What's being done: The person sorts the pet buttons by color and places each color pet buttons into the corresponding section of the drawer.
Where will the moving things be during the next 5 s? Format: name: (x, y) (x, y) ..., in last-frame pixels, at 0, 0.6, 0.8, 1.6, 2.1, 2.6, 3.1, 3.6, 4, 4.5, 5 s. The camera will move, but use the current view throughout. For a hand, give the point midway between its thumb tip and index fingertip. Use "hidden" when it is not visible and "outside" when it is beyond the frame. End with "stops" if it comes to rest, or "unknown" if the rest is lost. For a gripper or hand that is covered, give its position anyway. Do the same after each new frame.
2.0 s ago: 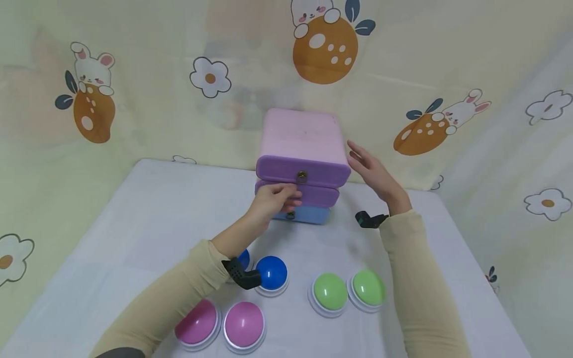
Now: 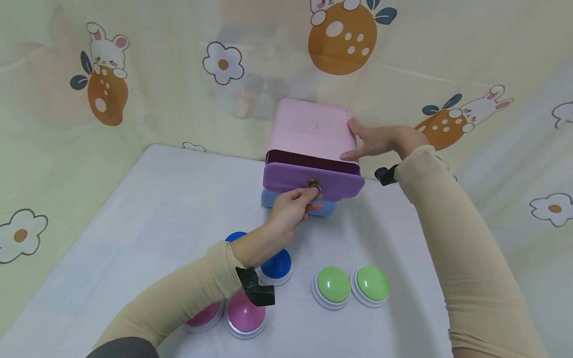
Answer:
blue pet button: (236, 239) (236, 239) (236, 239) (236, 239) (236, 239) (236, 239) (243, 250) (253, 239) (267, 200) (305, 176) (336, 179)
left hand: (326, 190) (327, 200) (327, 201) (319, 204) (300, 210) (262, 221) (261, 250) (260, 237) (257, 196) (277, 162) (302, 161)

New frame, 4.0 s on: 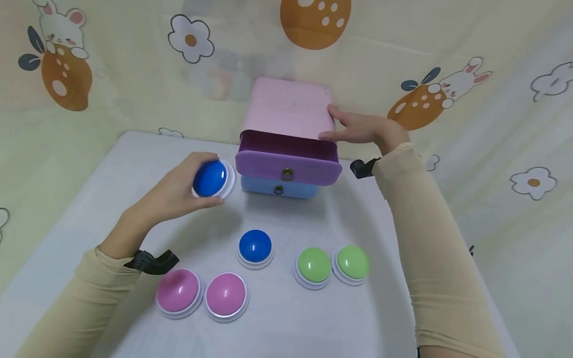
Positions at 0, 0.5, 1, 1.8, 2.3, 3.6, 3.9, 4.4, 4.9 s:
blue pet button: (213, 179) (234, 145) (260, 147) (265, 146) (276, 148) (278, 150) (272, 150) (276, 149) (278, 145)
left hand: (231, 181) (249, 144) (274, 142) (281, 141) (292, 143) (295, 149) (281, 153) (272, 149) (273, 151)

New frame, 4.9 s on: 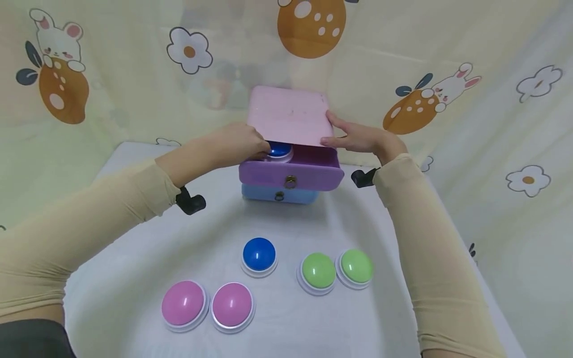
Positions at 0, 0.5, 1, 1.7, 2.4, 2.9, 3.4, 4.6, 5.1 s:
purple drawer with ring pull: (291, 175) (292, 176) (289, 183) (290, 191) stops
blue pet button: (278, 152) (265, 162) stops
blue pet button: (259, 256) (259, 256) (259, 256) (259, 256) (259, 256) (259, 256) (258, 257) (248, 235) (241, 222)
left hand: (274, 158) (264, 166) (263, 171) (236, 165) (266, 224) (270, 242) (273, 259) (261, 235) (255, 223)

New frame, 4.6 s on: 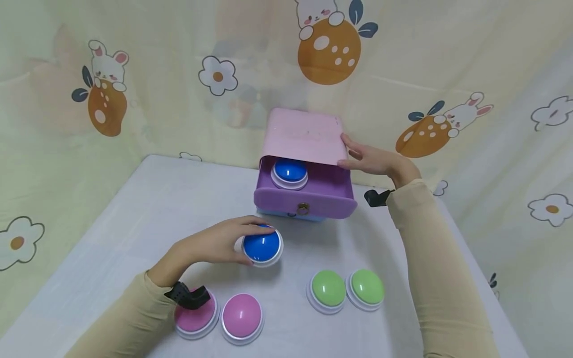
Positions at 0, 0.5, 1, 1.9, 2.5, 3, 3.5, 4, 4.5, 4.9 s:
blue pet button: (262, 246) (258, 231) (292, 195) (312, 176) (325, 184) (330, 186) (328, 182) (314, 180) stops
left hand: (275, 246) (271, 232) (300, 199) (322, 173) (337, 185) (334, 185) (328, 179) (274, 170) (281, 180) (278, 178)

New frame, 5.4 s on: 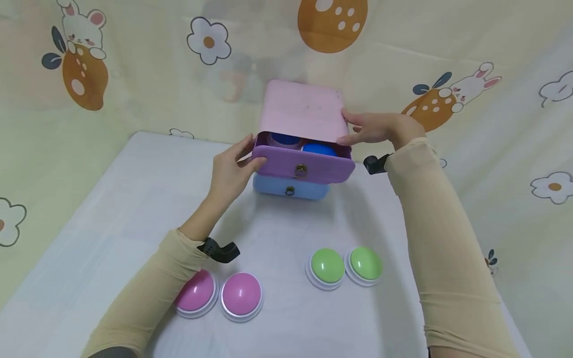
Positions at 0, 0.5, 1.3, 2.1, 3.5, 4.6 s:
purple drawer with ring pull: (303, 165) (304, 162) (303, 147) stops
purple drawer with ring pull: (296, 180) (296, 180) (296, 180) (296, 180) (296, 180) (295, 168)
left hand: (270, 149) (272, 155) (268, 152) (266, 151) (295, 173) (304, 178)

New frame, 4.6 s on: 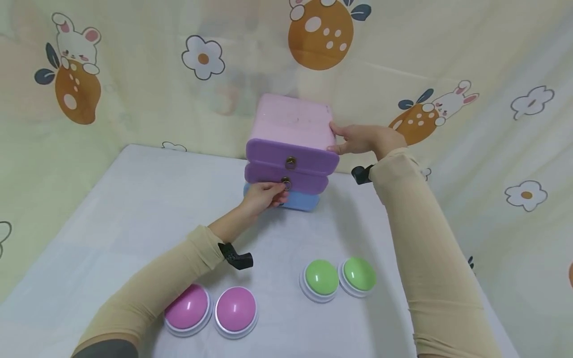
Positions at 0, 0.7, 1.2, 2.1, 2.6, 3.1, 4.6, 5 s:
purple drawer with ring pull: (292, 157) (293, 175) (293, 184) (291, 183) (291, 183) (291, 183) (289, 177) (290, 170)
purple drawer with ring pull: (286, 179) (287, 195) (288, 204) (287, 203) (287, 203) (287, 203) (287, 203) (286, 193)
pink pet button: (187, 308) (187, 308) (187, 308) (187, 308) (197, 294) (203, 281) (262, 205) (272, 216)
left hand: (296, 188) (296, 206) (297, 215) (221, 290) (225, 289) (226, 280) (278, 203) (286, 217)

